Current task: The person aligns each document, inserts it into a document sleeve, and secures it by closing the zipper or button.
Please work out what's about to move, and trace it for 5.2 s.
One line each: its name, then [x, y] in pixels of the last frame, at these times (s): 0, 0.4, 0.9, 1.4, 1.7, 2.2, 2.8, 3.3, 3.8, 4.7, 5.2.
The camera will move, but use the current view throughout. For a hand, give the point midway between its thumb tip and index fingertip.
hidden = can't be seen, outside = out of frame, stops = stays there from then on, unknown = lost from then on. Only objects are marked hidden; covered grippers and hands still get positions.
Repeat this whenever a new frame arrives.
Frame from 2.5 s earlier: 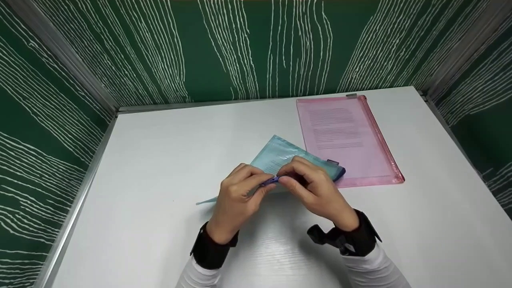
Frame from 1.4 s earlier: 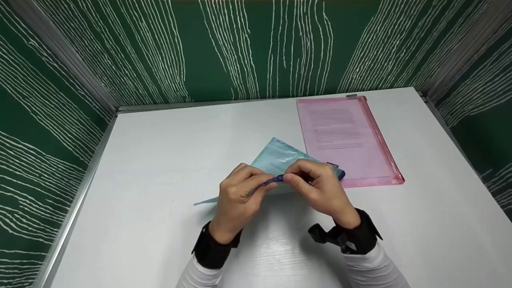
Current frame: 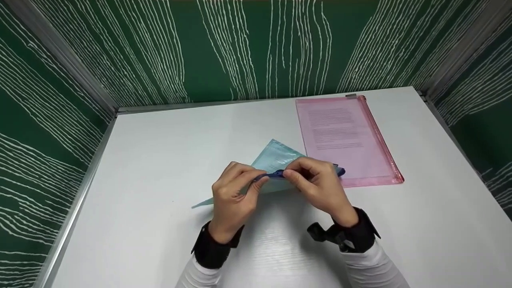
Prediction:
left hand: [278, 175] [277, 174] [275, 173] [271, 172] [272, 172] [266, 169] [265, 170] [259, 168] [257, 166] [253, 166] [251, 166]

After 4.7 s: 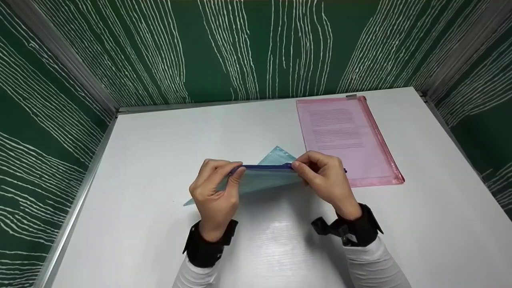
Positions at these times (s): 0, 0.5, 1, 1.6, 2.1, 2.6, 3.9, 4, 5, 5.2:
left hand: [253, 166] [251, 165] [244, 164] [242, 163] [240, 163] [240, 162] [227, 159] [227, 160] [223, 159] [221, 158]
right hand: [305, 165] [307, 165] [310, 162] [310, 162] [313, 162] [313, 162] [323, 155] [323, 155] [328, 152] [330, 151]

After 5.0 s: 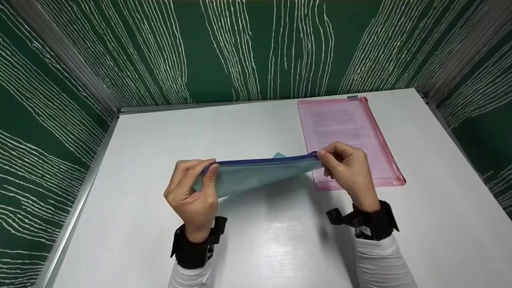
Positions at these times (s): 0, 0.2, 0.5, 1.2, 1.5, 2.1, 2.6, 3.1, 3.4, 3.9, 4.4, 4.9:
right hand: [330, 154] [332, 152] [333, 151] [337, 150] [337, 150] [341, 149] [343, 149] [344, 148] [346, 147] [346, 146] [352, 145] [353, 145]

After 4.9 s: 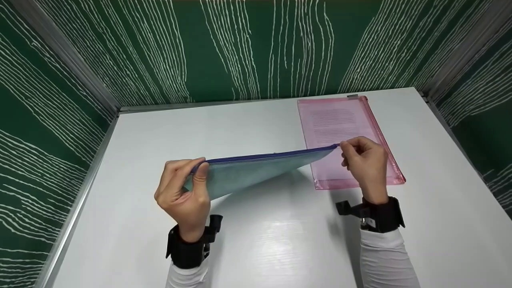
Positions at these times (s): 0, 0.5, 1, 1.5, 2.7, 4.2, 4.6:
blue mesh zipper sleeve with document: [258, 169] [259, 169] [260, 169] [263, 170] [263, 169] [294, 155] [306, 151]
left hand: [216, 158] [216, 159] [217, 159] [221, 161] [239, 169] [313, 210] [264, 166]
right hand: [352, 145] [355, 143] [356, 144] [357, 146] [310, 156] [332, 142] [348, 136]

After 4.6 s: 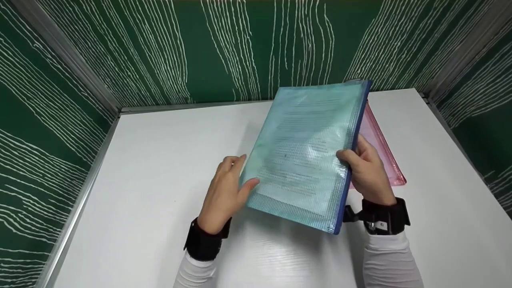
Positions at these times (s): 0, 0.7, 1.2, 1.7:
blue mesh zipper sleeve with document: [306, 152] [304, 150] [282, 131] hidden
left hand: [264, 166] [252, 164] [236, 154] unknown
right hand: [348, 137] [351, 134] [333, 139] unknown

